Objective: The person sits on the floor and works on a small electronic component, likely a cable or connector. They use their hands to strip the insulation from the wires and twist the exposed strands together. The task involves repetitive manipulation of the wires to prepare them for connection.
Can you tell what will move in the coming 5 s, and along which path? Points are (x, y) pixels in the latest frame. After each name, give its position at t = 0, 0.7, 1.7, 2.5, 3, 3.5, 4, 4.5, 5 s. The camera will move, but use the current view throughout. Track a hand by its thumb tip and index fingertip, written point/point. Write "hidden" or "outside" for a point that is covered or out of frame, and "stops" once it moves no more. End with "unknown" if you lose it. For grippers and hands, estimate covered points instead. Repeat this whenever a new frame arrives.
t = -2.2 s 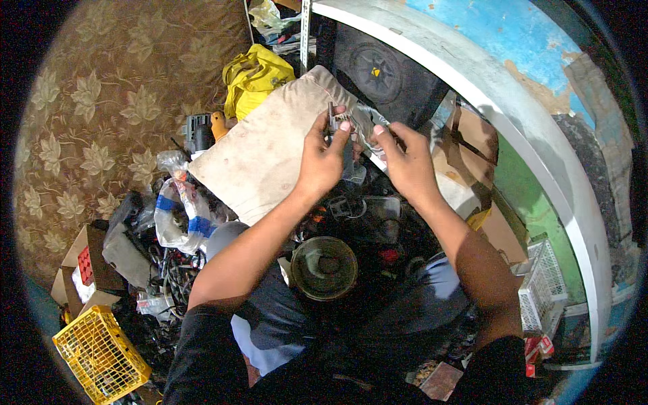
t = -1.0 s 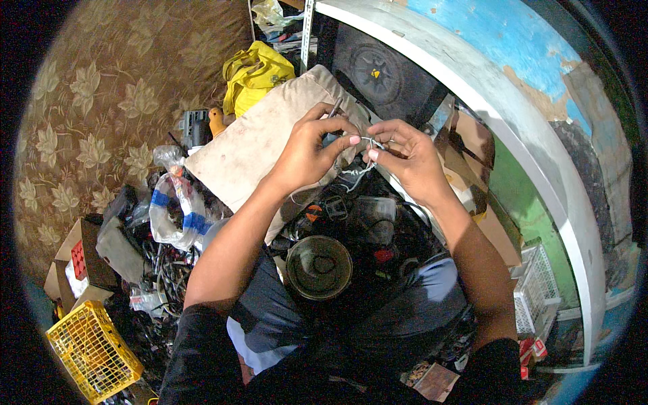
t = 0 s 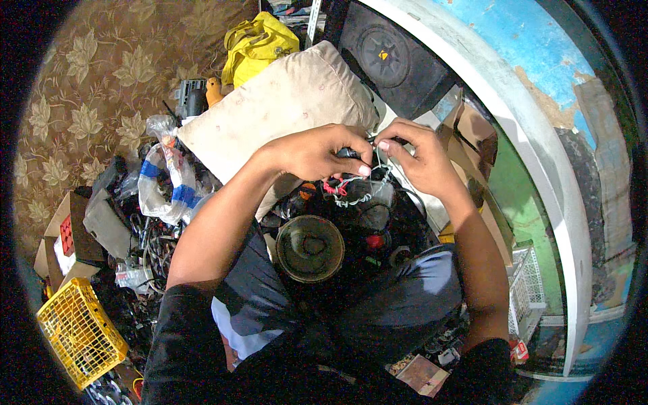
twisted pale blue wire with red end: (369, 180) (368, 176) (371, 160) (360, 162) (354, 154) (362, 149) (364, 137) (345, 106) (303, 76)
small tool with blue-grey handle: (347, 154) (353, 152) (343, 128) (342, 141) (326, 129) (331, 131) (323, 119) (292, 88) (257, 73)
left hand: (366, 175)/(364, 170) (362, 160)/(361, 154) (364, 142)/(359, 141) (362, 152)/(360, 155) (347, 143)/(340, 143) (348, 143)/(344, 142) (343, 127)/(340, 129) (316, 96)/(311, 102) (273, 68)/(271, 75)
right hand: (383, 146)/(382, 143) (382, 146)/(381, 142) (371, 148)/(379, 131) (368, 147)/(369, 145) (372, 133)/(364, 137) (382, 118)/(379, 111) (419, 101)/(418, 105) (465, 96)/(454, 95) (482, 99)/(466, 94)

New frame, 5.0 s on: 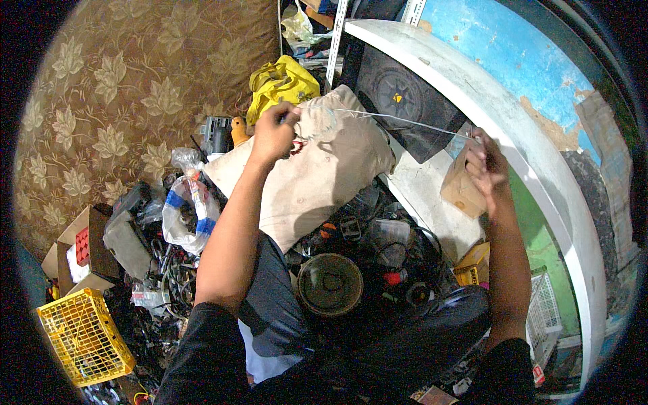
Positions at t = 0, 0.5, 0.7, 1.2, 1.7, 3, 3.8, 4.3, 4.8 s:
twisted pale blue wire with red end: (326, 124) (355, 159) (382, 176) (396, 189) (394, 191) (395, 189) (397, 194) (387, 194) (396, 196)
small tool with blue-grey handle: (283, 118) (321, 137) (344, 154) (357, 174) (357, 165) (361, 172) (360, 173) (356, 171) (365, 178)
left hand: (299, 115)/(296, 121) (344, 142)/(340, 146) (365, 157)/(362, 160) (391, 172)/(392, 172) (385, 172)/(382, 172) (387, 172)/(384, 176) (383, 176)/(379, 181) (379, 175)/(375, 178) (389, 182)/(383, 186)
right hand: (488, 137)/(473, 134) (413, 180)/(412, 166) (397, 172)/(392, 164) (403, 179)/(400, 180) (411, 185)/(407, 178) (399, 176)/(398, 171) (418, 177)/(408, 180) (410, 180)/(401, 181) (396, 183)/(394, 182)

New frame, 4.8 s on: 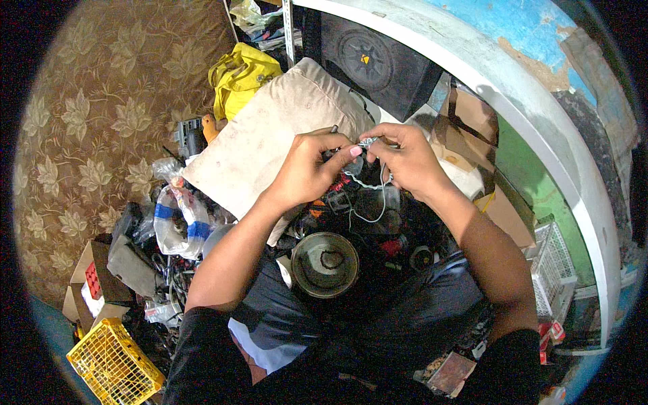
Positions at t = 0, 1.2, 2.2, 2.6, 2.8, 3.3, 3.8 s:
twisted pale blue wire with red end: (369, 164) (357, 157) (319, 123) (300, 113) (284, 105) (273, 106) (360, 156)
small tool with blue-grey handle: (329, 151) (315, 147) (278, 128) (262, 156) (254, 155) (245, 153) (298, 182)
left hand: (355, 150)/(351, 156) (339, 151)/(334, 151) (298, 116)/(294, 120) (279, 106)/(276, 111) (260, 100)/(260, 109) (256, 100)/(258, 106) (341, 142)/(340, 147)
right hand: (365, 150)/(364, 148) (372, 140)/(376, 143) (459, 92)/(452, 85) (481, 91)/(471, 79) (480, 87)/(464, 70) (428, 128)/(429, 122) (380, 137)/(374, 145)

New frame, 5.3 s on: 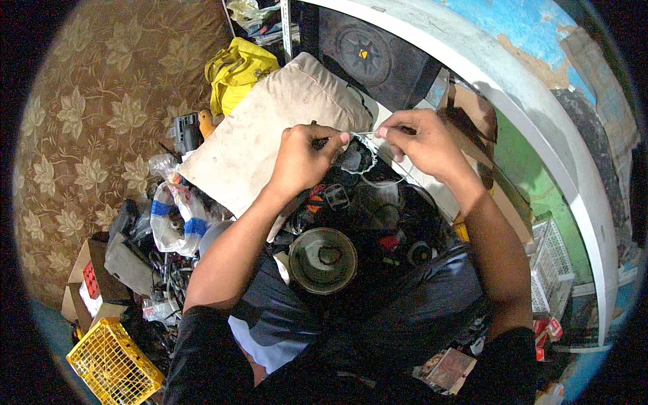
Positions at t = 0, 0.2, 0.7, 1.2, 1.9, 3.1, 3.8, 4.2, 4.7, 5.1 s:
twisted pale blue wire with red end: (361, 153) (352, 151) (357, 149) (363, 145) (341, 124) (276, 99) (357, 152) (356, 144) (349, 142) (348, 138)
small tool with blue-grey handle: (315, 142) (312, 139) (315, 142) (310, 140) (294, 173) (247, 147) (306, 187) (310, 178) (313, 182) (315, 186)
left hand: (344, 138)/(340, 140) (339, 130)/(335, 133) (347, 131)/(345, 135) (343, 127)/(342, 132) (319, 116)/(317, 121) (249, 91)/(252, 98) (343, 127)/(348, 134) (344, 130)/(342, 135) (337, 125)/(329, 123) (343, 127)/(344, 135)
right hand: (378, 136)/(381, 138) (362, 149)/(364, 145) (364, 136)/(367, 128) (379, 126)/(371, 130) (436, 93)/(434, 97) (417, 153)/(417, 151) (360, 148)/(360, 148) (378, 146)/(375, 147) (368, 140)/(364, 144) (361, 139)/(364, 138)

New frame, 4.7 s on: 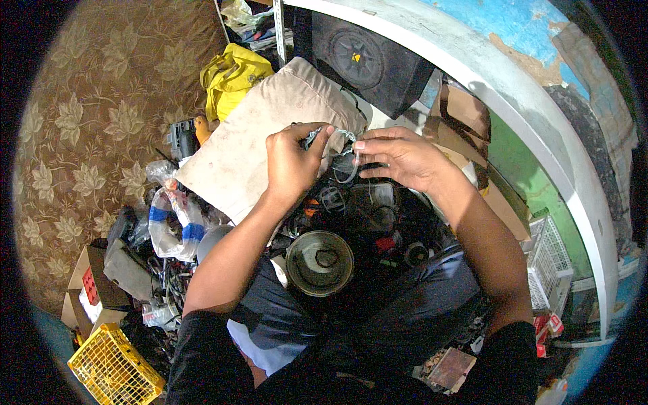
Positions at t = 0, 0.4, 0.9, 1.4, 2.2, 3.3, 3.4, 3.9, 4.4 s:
twisted pale blue wire with red end: (342, 145) (341, 141) (341, 136) (342, 141) (349, 141) (319, 115) (316, 118) (305, 114) (331, 130)
small tool with blue-grey handle: (307, 185) (309, 189) (308, 185) (308, 186) (311, 183) (294, 162) (292, 164) (282, 160) (291, 173)
left hand: (330, 129)/(322, 127) (336, 130)/(337, 138) (330, 124)/(336, 136) (331, 123)/(333, 133) (334, 124)/(335, 133) (300, 104)/(302, 112) (296, 105)/(298, 113) (287, 101)/(288, 109) (320, 121)/(318, 124)
right hand: (361, 142)/(357, 147) (354, 142)/(356, 141) (354, 136)/(361, 128) (345, 137)/(348, 146) (357, 123)/(354, 139) (392, 124)/(403, 123) (395, 128)/(406, 123) (412, 125)/(418, 122) (423, 121)/(419, 125)

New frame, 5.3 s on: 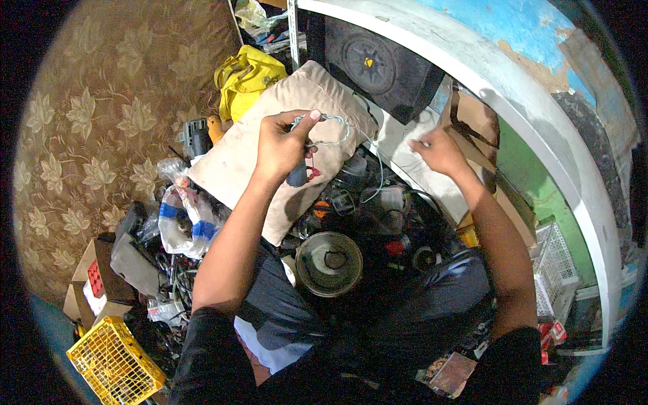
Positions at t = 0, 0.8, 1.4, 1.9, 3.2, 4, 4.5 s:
twisted pale blue wire with red end: (333, 129) (360, 149) (353, 151) (345, 160) (343, 155) (306, 128) (300, 125)
small tool with blue-grey handle: (298, 171) (357, 191) (332, 194) (329, 192) (336, 196) (301, 165) (284, 157)
left hand: (317, 113)/(320, 123) (343, 120)/(366, 143) (342, 133)/(339, 144) (337, 129)/(338, 142) (350, 145)/(345, 152) (300, 109)/(296, 118) (297, 110)/(294, 121)
right hand: (410, 144)/(422, 151) (371, 133)/(367, 143) (368, 148)/(367, 154) (349, 160)/(347, 159) (348, 156)/(358, 149) (412, 154)/(405, 167) (416, 180)/(416, 178)

